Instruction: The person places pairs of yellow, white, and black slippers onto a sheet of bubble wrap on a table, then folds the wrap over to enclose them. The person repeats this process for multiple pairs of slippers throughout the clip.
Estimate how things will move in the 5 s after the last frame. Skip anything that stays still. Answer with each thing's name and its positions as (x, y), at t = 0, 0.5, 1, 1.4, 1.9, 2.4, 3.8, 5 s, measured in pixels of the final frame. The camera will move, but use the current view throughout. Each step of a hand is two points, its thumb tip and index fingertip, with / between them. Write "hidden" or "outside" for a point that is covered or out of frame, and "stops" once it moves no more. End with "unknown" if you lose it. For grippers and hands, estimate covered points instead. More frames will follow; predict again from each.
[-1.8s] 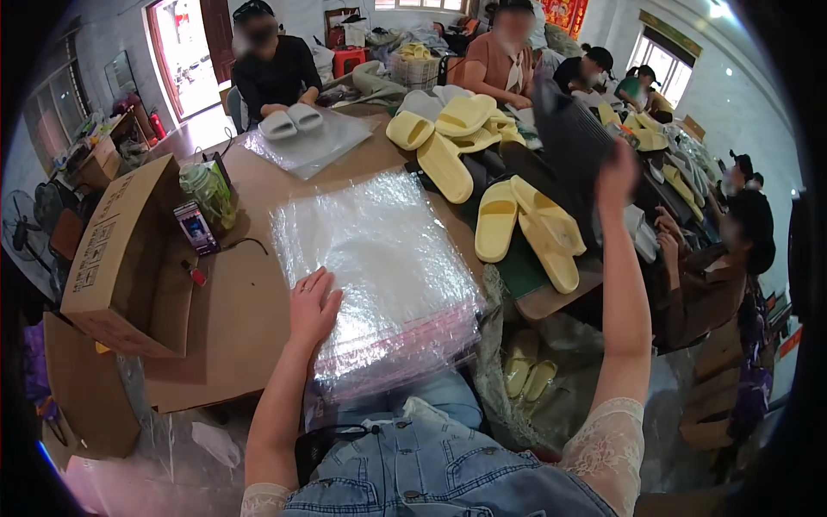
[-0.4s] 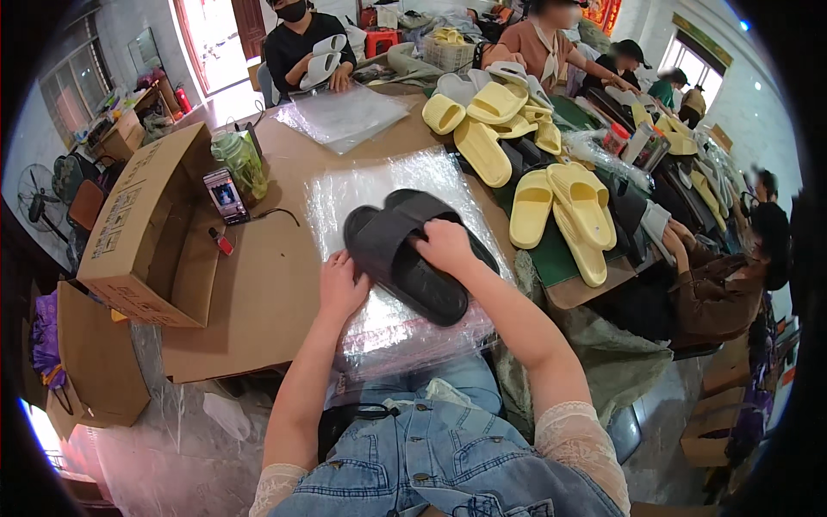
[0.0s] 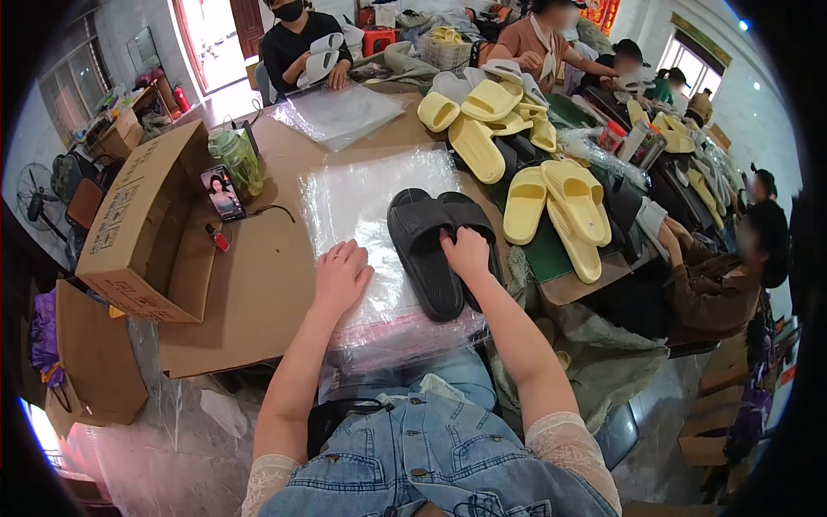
pair of black slippers: (439, 249) (478, 255) (517, 299) (455, 344) (451, 356) (454, 327) (410, 244) (407, 242)
clear plastic bag: (385, 246) (385, 246) (394, 250) (401, 250) (401, 252) (402, 252) (405, 257) (408, 256)
left hand: (369, 272)/(363, 249) (393, 301)/(392, 269) (398, 293)/(401, 276) (398, 291)/(396, 259) (389, 266)/(392, 255) (416, 279)/(425, 261) (423, 308)/(436, 277) (364, 343)/(384, 323)
right hand: (441, 232)/(456, 241) (491, 245)/(486, 248) (527, 287)/(520, 282) (471, 339)/(480, 328) (468, 351)/(478, 340) (454, 323)/(473, 315) (406, 237)/(418, 243) (498, 306)/(484, 287)

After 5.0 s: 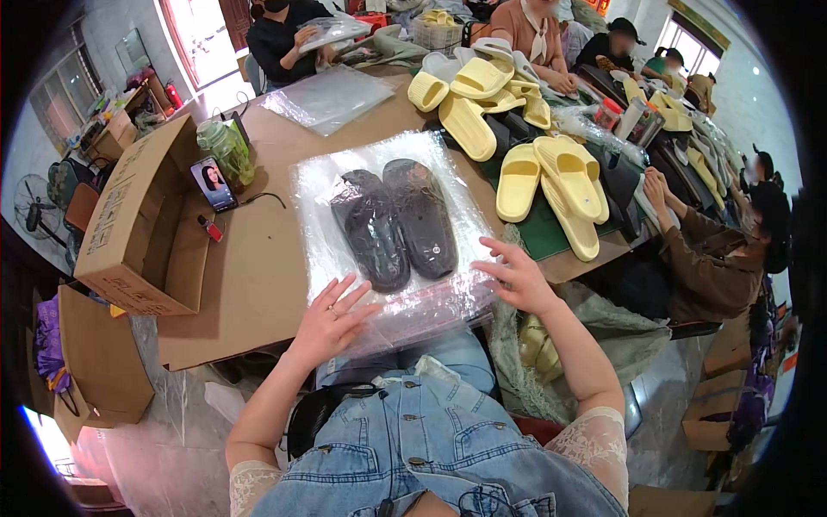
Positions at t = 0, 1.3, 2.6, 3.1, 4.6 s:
left hand: (358, 326)/(376, 305) (343, 274)/(337, 290) (394, 291)/(389, 256) (390, 289)/(387, 256) (362, 250)/(346, 220)
right hand: (492, 285)/(477, 265) (473, 240)/(480, 231) (452, 275)/(474, 242) (386, 288)/(395, 246) (391, 210)/(403, 208)

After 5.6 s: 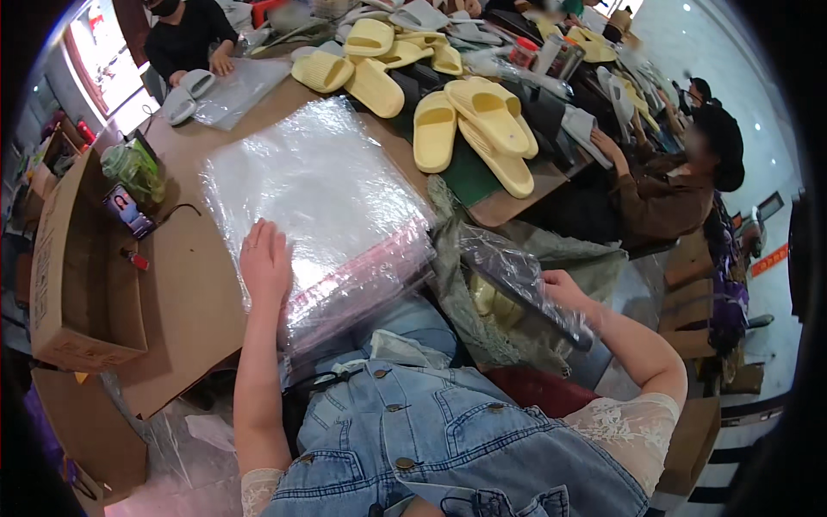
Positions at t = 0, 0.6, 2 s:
pair of black slippers: (523, 287) (502, 301) hidden
clear plastic bag: (519, 282) (502, 298) hidden
yellow slipper: (490, 115) (490, 115) (323, 89)
right hand: (534, 290)/(530, 293) (531, 205)/(534, 205) (330, 95)/(352, 100)

